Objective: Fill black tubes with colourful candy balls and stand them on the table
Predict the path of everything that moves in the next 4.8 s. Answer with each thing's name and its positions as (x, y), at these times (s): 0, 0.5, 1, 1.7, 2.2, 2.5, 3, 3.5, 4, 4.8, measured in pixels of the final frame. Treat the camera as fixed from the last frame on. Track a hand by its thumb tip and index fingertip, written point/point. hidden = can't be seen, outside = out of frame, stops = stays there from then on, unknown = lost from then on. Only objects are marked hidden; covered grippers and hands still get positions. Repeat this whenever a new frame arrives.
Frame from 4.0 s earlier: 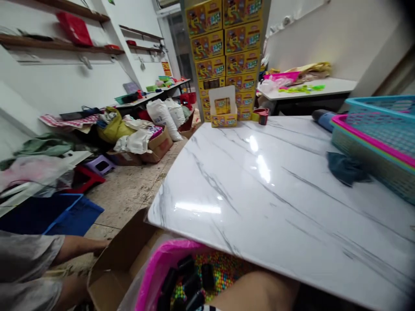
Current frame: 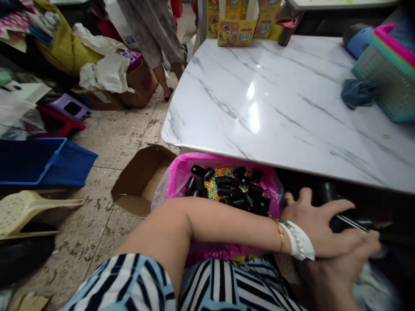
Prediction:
pink plastic-lined basket of candy balls: (222, 199) (222, 199) (220, 207) (221, 208) (219, 204) stops
bunch of black tubes: (344, 216) (207, 204) (216, 208) (216, 208) (204, 201) (211, 209) stops
left hand: (366, 234)/(349, 201) (202, 196)/(204, 205) (186, 201)/(189, 196) (179, 186)/(173, 168) (190, 195)/(183, 167) (205, 197)/(201, 166) (231, 196)/(226, 189) (238, 186)/(233, 182) (233, 175)/(235, 174) (240, 200)/(238, 191)

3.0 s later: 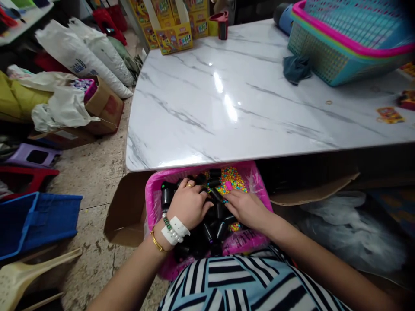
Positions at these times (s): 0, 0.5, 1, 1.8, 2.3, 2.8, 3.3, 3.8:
black tube with pink candy: hidden hidden hidden (237, 194) (237, 187) (242, 192) (246, 188) (246, 183)
left hand: (214, 204)/(209, 198) (220, 191)/(215, 188) (212, 182)/(215, 179) (225, 204)/(222, 194) (227, 200)/(222, 191) (226, 198)/(228, 181) (227, 198)/(227, 184) (226, 198)/(226, 175)
right hand: (229, 203)/(223, 198) (234, 186)/(227, 180) (222, 206)/(215, 192) (236, 204)/(231, 184) (237, 191)/(235, 187) (247, 196)/(241, 187) (251, 191)/(244, 183) (248, 190)/(248, 178)

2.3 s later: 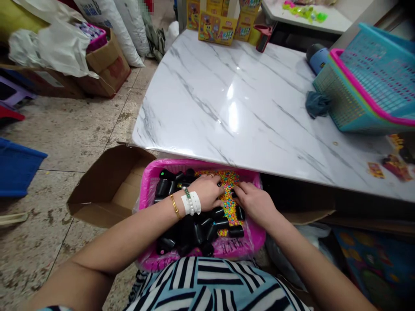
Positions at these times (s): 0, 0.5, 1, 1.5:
black tube with pink candy: (235, 194) (242, 199) (246, 196) (252, 191)
left hand: (224, 203)/(220, 193) (224, 201)/(228, 185) (224, 201)/(227, 187) (224, 200)/(229, 179)
right hand: (234, 197)/(232, 192) (246, 205)/(243, 194) (251, 201)/(247, 191) (252, 199)/(254, 187)

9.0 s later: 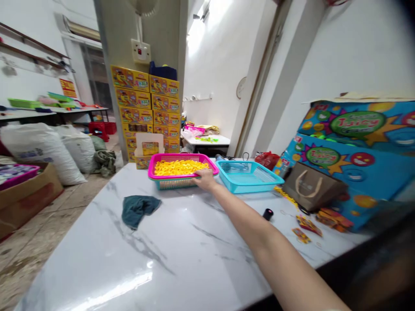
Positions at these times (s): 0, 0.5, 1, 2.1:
right hand: (192, 180)/(195, 175) (228, 182)/(231, 180) (222, 186)/(225, 174) outside

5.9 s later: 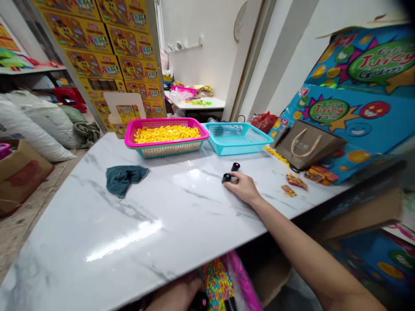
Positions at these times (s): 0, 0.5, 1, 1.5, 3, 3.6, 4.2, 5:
black tube with blue candy: (228, 179) (226, 241) (238, 214) (240, 167) (243, 170) stops
black tube with pink candy: (201, 301) (198, 304) (199, 299) (199, 291) (259, 189) (248, 175) stops
black tube with blue candy: hidden hidden hidden hidden hidden (196, 297) (204, 290) (208, 294)
left hand: outside/(205, 295) outside/(204, 299) outside/(204, 291) (192, 306)/(207, 280) (183, 293)/(195, 264) (197, 301)/(205, 280) (206, 307)/(209, 284) outside/(199, 305)
right hand: (229, 183)/(229, 175) (231, 243)/(218, 234) (237, 220)/(235, 210) (245, 168)/(247, 164) (256, 197)/(258, 191) (274, 185)/(271, 185) (267, 232)/(260, 219) outside/(205, 303)

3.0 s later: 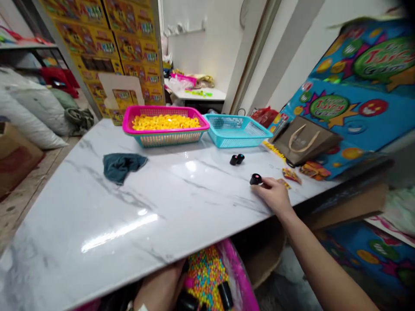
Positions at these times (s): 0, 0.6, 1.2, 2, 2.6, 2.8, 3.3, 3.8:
black tube with pink candy: (256, 180) (246, 167) stops
black tube with blue candy: hidden (192, 278) (200, 271) (204, 275) (220, 288) (225, 281) (208, 280) (235, 260)
left hand: (180, 275)/(191, 249) (194, 281)/(201, 263) (203, 286)/(205, 266) (191, 290)/(195, 284) (197, 299)/(196, 285) outside/(194, 304) (189, 293)/(190, 275) (194, 296)/(202, 280)
right hand: (252, 187)/(254, 183) (270, 177)/(267, 177) (263, 219)/(256, 208) (215, 290)/(201, 283) (222, 296)/(211, 279) (230, 291)/(220, 272) (212, 285)/(202, 277) (239, 267)/(231, 250)

